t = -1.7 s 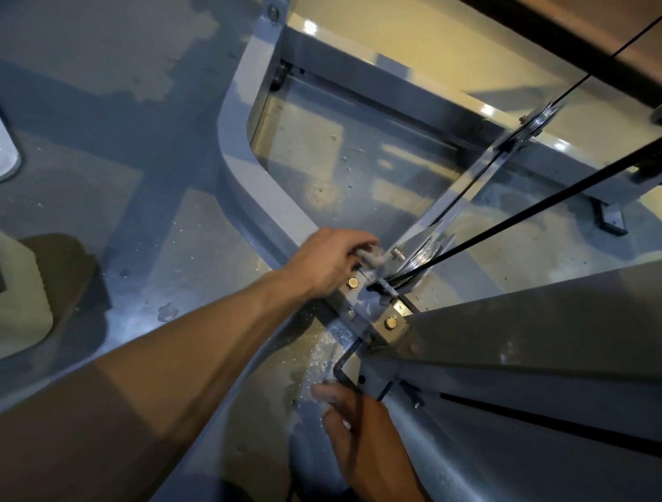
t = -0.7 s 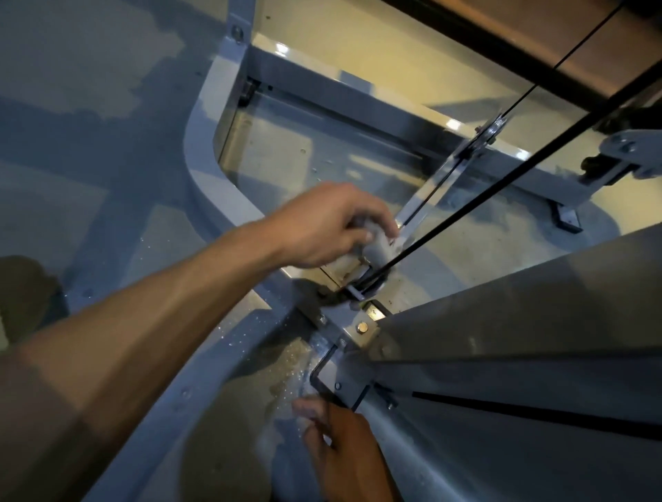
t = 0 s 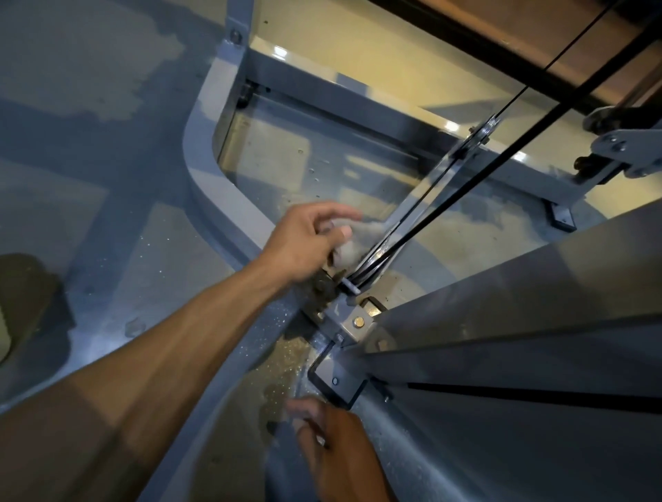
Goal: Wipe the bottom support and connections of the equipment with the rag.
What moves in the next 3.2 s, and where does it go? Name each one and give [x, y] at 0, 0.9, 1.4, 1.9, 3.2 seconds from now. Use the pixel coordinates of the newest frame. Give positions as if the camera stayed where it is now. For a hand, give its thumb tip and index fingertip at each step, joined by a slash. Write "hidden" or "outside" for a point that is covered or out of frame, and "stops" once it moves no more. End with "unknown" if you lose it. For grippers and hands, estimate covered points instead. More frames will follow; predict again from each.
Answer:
small grey folded rag: [355, 240] [389, 210] [352, 279] [371, 261] [352, 296]
left hand: [347, 228]/[362, 214] [396, 214]/[408, 202] [387, 268]/[369, 263] [378, 241]/[379, 245] [363, 290]/[365, 285]
right hand: [302, 421]/[285, 402] [291, 427]/[279, 403] [303, 424]/[289, 405] [306, 435]/[289, 412] [294, 433]/[282, 408]

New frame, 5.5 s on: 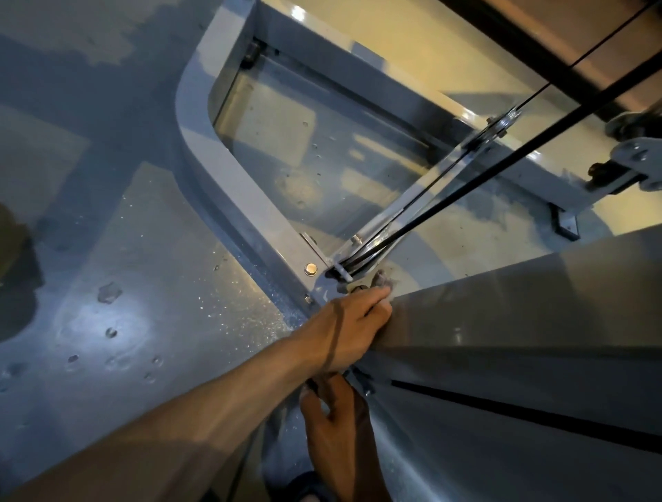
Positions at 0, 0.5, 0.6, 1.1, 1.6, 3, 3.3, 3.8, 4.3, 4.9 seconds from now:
small grey folded rag: [380, 287] [387, 291] [389, 292] [289, 361] [312, 346] [270, 303] [300, 313] [284, 298] [295, 296] [324, 325]

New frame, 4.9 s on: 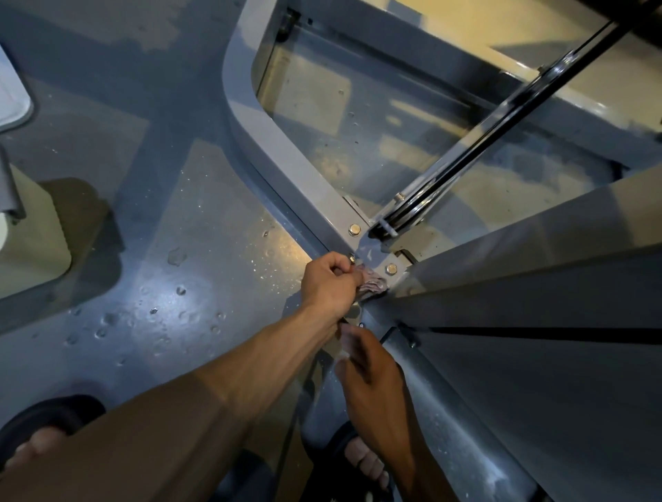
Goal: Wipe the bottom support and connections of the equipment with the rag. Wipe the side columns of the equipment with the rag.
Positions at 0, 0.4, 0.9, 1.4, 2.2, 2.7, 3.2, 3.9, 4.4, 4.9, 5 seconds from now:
small grey folded rag: [369, 282] [371, 266] [388, 270] [358, 306] hidden hidden hidden outside outside outside outside
left hand: [359, 278]/[351, 276] [361, 253]/[356, 260] [372, 252]/[375, 255] [360, 293]/[358, 291] unknown
right hand: [341, 355]/[340, 323] [340, 356]/[342, 329] [347, 356]/[340, 332] [371, 354]/[377, 322] unknown

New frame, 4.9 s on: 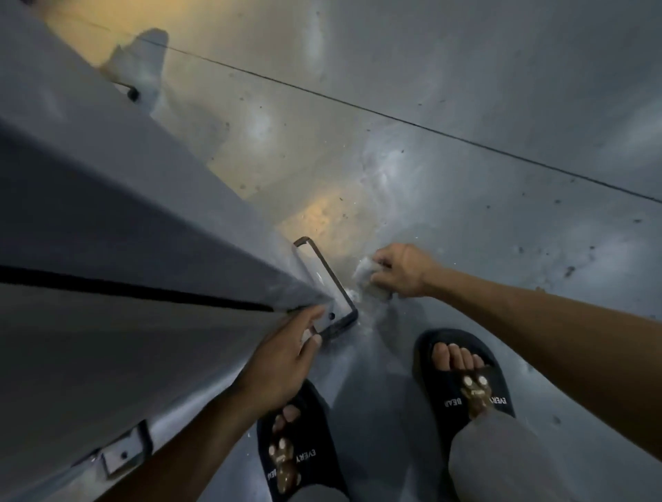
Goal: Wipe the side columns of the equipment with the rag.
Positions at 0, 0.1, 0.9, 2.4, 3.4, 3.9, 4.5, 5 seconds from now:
small grey folded rag: [370, 275] [361, 262] [325, 270] [319, 334] [331, 312] [314, 316] [322, 320] [314, 335]
left hand: [319, 334]/[330, 307] [322, 330]/[329, 299] [323, 329]/[328, 302] [296, 377]/[313, 355] [278, 391]/[289, 376] [283, 389]/[296, 373] [282, 386]/[294, 369] [273, 388]/[284, 371]
right hand: [380, 279]/[389, 283] [371, 262]/[379, 266] [327, 274]/[332, 278] [317, 346]/[318, 341] [336, 310]/[336, 306] [321, 330]/[319, 313] [319, 326]/[313, 328] [313, 325]/[315, 329]

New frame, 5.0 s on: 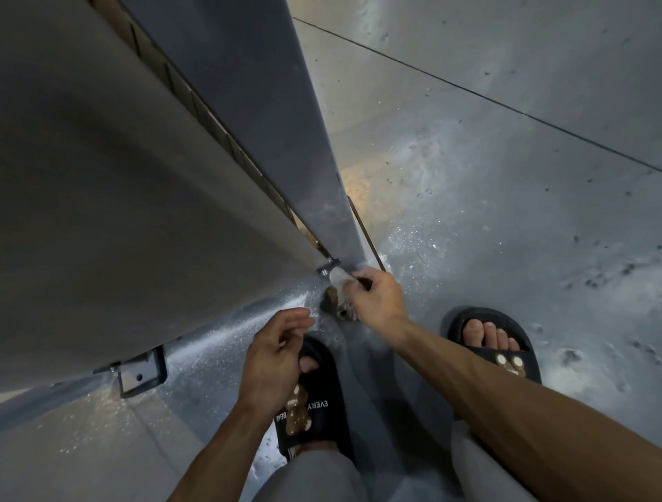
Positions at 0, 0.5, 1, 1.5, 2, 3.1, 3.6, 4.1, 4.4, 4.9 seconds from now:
small grey folded rag: [343, 290] [342, 295] [343, 303] [370, 279] [350, 270] [342, 265] [354, 261] [361, 270] [342, 270] [366, 256]
left hand: [297, 332]/[312, 315] [304, 336]/[315, 320] [302, 335]/[314, 318] [314, 319]/[324, 306] [315, 316]/[327, 299] [315, 317]/[329, 302] [314, 324]/[330, 306] [315, 321]/[329, 301] [309, 318]/[321, 287] [318, 306]/[331, 272]
right hand: [344, 280]/[345, 284] [343, 279]/[355, 291] [344, 284]/[356, 290] [369, 285]/[381, 285] [354, 262]/[368, 263] [339, 259]/[358, 266] [354, 258]/[370, 264] [354, 272]/[372, 275] [337, 269]/[355, 273] [370, 243]/[368, 245]

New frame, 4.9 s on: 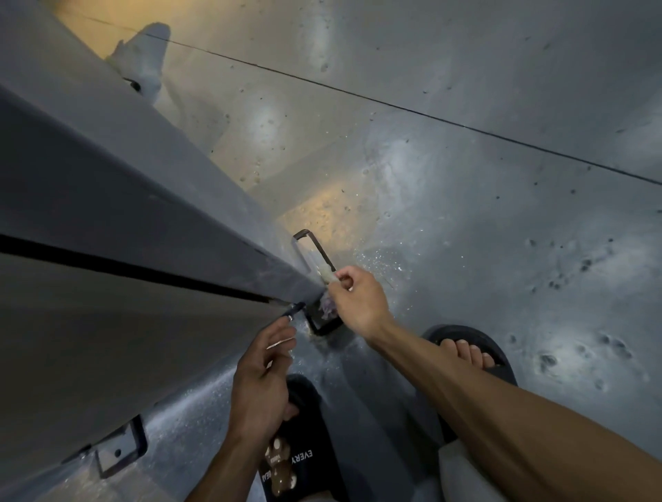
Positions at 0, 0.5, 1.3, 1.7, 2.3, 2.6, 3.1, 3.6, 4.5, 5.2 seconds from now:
small grey folded rag: [329, 294] [320, 297] [288, 299] [274, 296] [283, 302] [268, 297] [267, 299] [253, 301] [207, 284] [239, 253]
left hand: [287, 355]/[293, 320] [282, 356]/[292, 321] [280, 350]/[291, 320] [285, 350]/[302, 320] [281, 345]/[293, 318] [275, 347]/[285, 317] [253, 357]/[269, 330] [2, 416]/[94, 340] outside outside
right hand: [331, 280]/[329, 282] [314, 293]/[325, 297] [295, 295]/[308, 297] [285, 293]/[300, 294] [289, 293]/[306, 298] [277, 289]/[297, 294] [276, 292]/[292, 296] [260, 305]/[281, 298] [216, 292]/[246, 295] [251, 254]/[277, 257]

